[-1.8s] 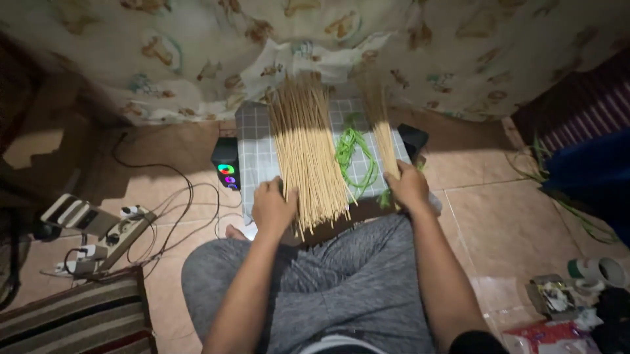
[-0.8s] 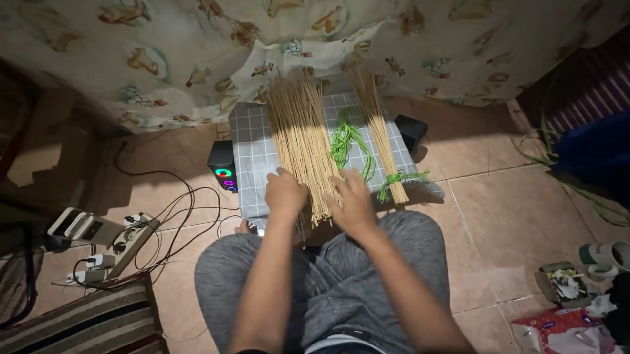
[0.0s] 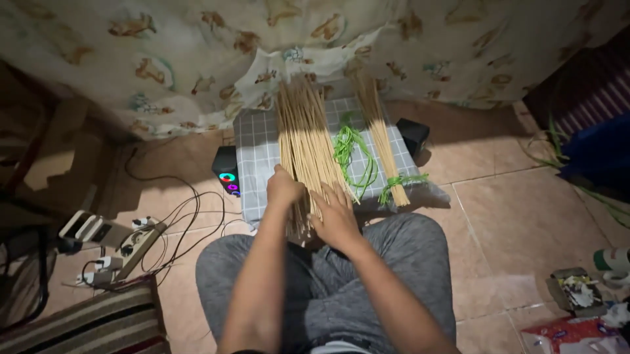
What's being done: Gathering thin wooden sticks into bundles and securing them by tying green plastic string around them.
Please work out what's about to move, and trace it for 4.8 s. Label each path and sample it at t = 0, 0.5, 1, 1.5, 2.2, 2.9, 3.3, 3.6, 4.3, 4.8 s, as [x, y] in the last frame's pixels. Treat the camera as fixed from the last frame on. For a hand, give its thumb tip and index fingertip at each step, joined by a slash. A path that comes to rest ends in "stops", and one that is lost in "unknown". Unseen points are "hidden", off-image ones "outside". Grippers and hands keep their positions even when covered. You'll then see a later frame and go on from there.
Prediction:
bundle of thin wooden sticks: hidden [282, 157] [279, 156] [272, 168] [288, 98] [193, 107] [206, 98] [271, 71] [245, 83] [231, 90]
long green plastic string: hidden hidden hidden hidden hidden hidden [346, 138] [358, 138] [419, 125] [342, 173]
left hand: [298, 186]/[279, 168] [293, 184]/[286, 173] [292, 162]/[295, 169] [290, 181]/[291, 188] [323, 206]/[322, 195] [266, 155]/[266, 155] [265, 152]/[263, 149] [310, 142]/[307, 145] [277, 149]/[272, 158] [269, 159]/[268, 160]
right hand: [312, 214]/[312, 190] [305, 208]/[310, 188] [311, 208]/[310, 190] [308, 187]/[311, 174] [290, 173]/[294, 153] [342, 169]/[339, 153] [349, 129]/[344, 123] [372, 107]/[348, 101] [564, 121]/[557, 94] [532, 250]/[530, 228]

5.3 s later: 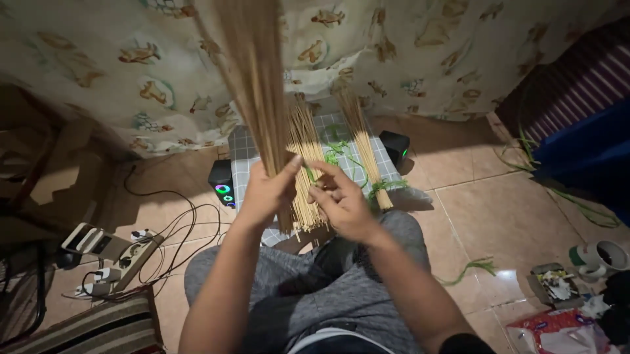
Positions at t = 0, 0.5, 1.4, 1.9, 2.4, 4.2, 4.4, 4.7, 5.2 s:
bundle of thin wooden sticks: [264, 108] [227, 130] [223, 149] [219, 135] [259, 140] [263, 135] [236, 136] [260, 132] [243, 158]
long green plastic string: [433, 277] [411, 252] [418, 251] [393, 257] [405, 253] stops
small bunch of wooden sticks: hidden hidden hidden hidden hidden hidden hidden [315, 178] [302, 145]
left hand: [297, 160]/[301, 169] [296, 172]/[305, 177] [295, 181]/[296, 181] [261, 182]/[262, 182] [269, 191]/[274, 194] [269, 187]/[271, 189] [262, 179]/[267, 188] [273, 183]/[275, 187] [289, 188]/[299, 181]
right hand: [320, 189]/[317, 160] [303, 233]/[306, 220] [314, 232]/[317, 231] [375, 284]/[363, 283] [339, 227]/[340, 228] [329, 190]/[325, 197] [317, 197]/[319, 194] [318, 199]/[321, 193] [347, 222]/[343, 214]

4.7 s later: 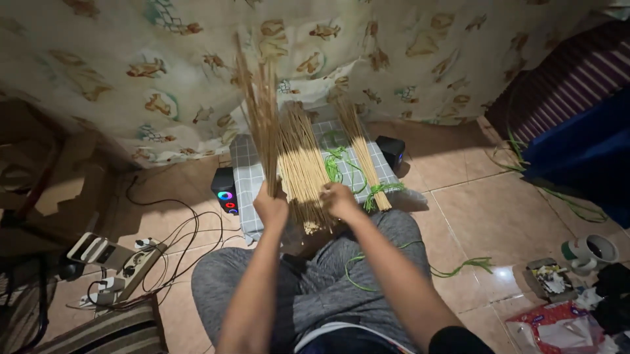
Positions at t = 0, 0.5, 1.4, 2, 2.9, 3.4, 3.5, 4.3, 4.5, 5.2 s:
bundle of thin wooden sticks: [265, 133] [250, 156] [172, 139] [215, 127] [267, 135] [273, 126] [301, 138] [331, 130] [275, 128] [268, 121]
long green plastic string: [408, 246] [408, 246] [408, 246] [400, 250] [397, 245] [391, 244] [385, 238] [353, 196] [402, 212] [368, 220]
small bunch of wooden sticks: [317, 177] [306, 144] hidden hidden hidden hidden hidden hidden hidden hidden
left hand: [278, 181]/[279, 186] [295, 185]/[303, 179] [262, 163]/[259, 154] [259, 179]/[265, 185] [275, 182]/[273, 182] [311, 196]/[317, 191] [333, 218]/[341, 204] [329, 233]/[329, 220] [294, 207]/[297, 201] [289, 193]/[289, 195]
right hand: [321, 197]/[323, 192] [350, 217]/[346, 210] [334, 225]/[331, 214] [354, 271]/[350, 259] [352, 263]/[347, 252] [360, 252]/[351, 245] [357, 241]/[347, 233] [369, 188]/[359, 170] [527, 139]/[531, 121] [489, 228]/[496, 211]

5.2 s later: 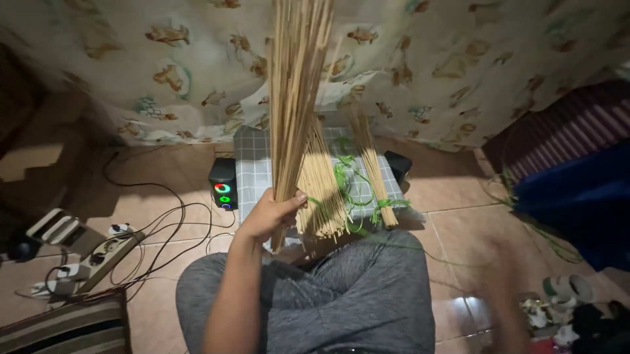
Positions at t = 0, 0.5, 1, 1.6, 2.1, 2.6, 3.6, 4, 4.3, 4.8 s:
bundle of thin wooden sticks: [292, 118] [276, 113] [268, 131] [291, 141] [216, 195] [263, 205] [213, 183] [212, 183] [208, 188] [206, 187]
long green plastic string: [389, 241] [444, 242] [452, 238] [458, 244] [418, 187] [392, 172] [388, 181] [398, 180] [386, 180] [392, 179]
left hand: [303, 199]/[301, 201] [313, 165]/[315, 172] [338, 175]/[339, 195] [359, 214]/[351, 178] [331, 190]/[313, 190] [349, 207]/[345, 191] [338, 197]/[326, 193] [336, 200]/[323, 193] [333, 202]/[320, 196] [330, 202]/[320, 192]
right hand: [483, 259]/[492, 243] [354, 201]/[359, 184] [327, 236]/[327, 230] [346, 228]/[353, 228] [410, 178]/[399, 161] [367, 173]/[374, 167] [371, 190]/[368, 186] [378, 189]/[379, 187] [359, 198]/[362, 192] [373, 194]/[375, 191]

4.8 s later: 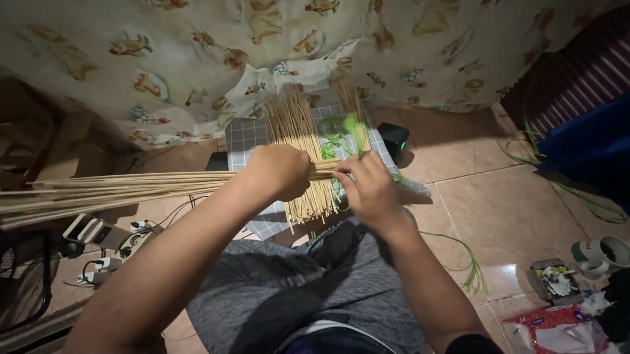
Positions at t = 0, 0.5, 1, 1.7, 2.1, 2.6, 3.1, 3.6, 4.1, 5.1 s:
bundle of thin wooden sticks: [172, 185] [172, 180] [170, 188] [170, 224] [186, 220] [197, 231] [173, 220] [183, 238] [184, 231] [180, 211]
long green plastic string: [352, 152] [335, 145] [355, 137] [313, 177] [363, 151] [320, 170] [326, 172] [353, 210] [355, 210] [342, 207]
left hand: [301, 184]/[293, 176] [301, 180]/[295, 181] [300, 192]/[295, 189] [293, 213]/[293, 209] [316, 213]/[305, 206] [319, 210]/[308, 196] [298, 186]/[296, 187] [310, 223]/[308, 227] [305, 208]/[303, 214] [310, 208]/[301, 209]
right hand: [335, 171]/[337, 168] [333, 194]/[318, 156] [327, 186]/[325, 154] [318, 205]/[321, 190] [371, 159]/[366, 127] [328, 171]/[326, 162] [330, 204]/[332, 192] [337, 178]/[329, 177] [326, 186]/[325, 191] [349, 181]/[352, 188]

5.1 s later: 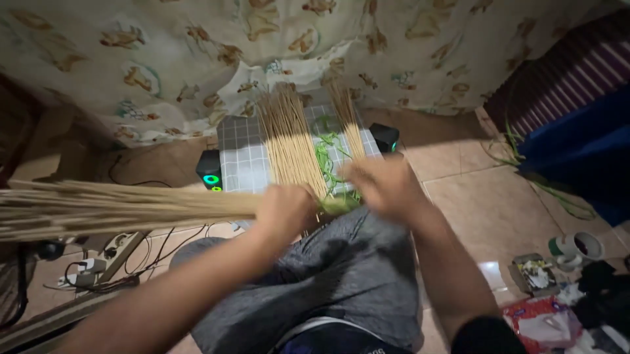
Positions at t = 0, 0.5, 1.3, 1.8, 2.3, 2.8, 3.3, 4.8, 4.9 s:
bundle of thin wooden sticks: [172, 206] [167, 221] [190, 255] [199, 255] [197, 252] [194, 264] [276, 263] [296, 235] [292, 240]
long green plastic string: [337, 204] [326, 213] [322, 199] [319, 209] [317, 182] [328, 215] [320, 200] [307, 176] [305, 176]
left hand: [304, 205]/[295, 207] [301, 213]/[296, 212] [302, 218]/[290, 222] [303, 228]/[297, 227] [297, 195]/[295, 184] [322, 235]/[306, 233] [313, 179]/[322, 212] [303, 161]/[309, 167] [298, 164]/[304, 168]
right hand: [346, 178]/[348, 185] [337, 222]/[340, 224] [332, 230]/[332, 229] [319, 218]/[318, 223] [327, 189]/[324, 199] [324, 198]/[325, 203] [337, 207]/[334, 218] [324, 179]/[321, 186] [322, 176]/[321, 184]

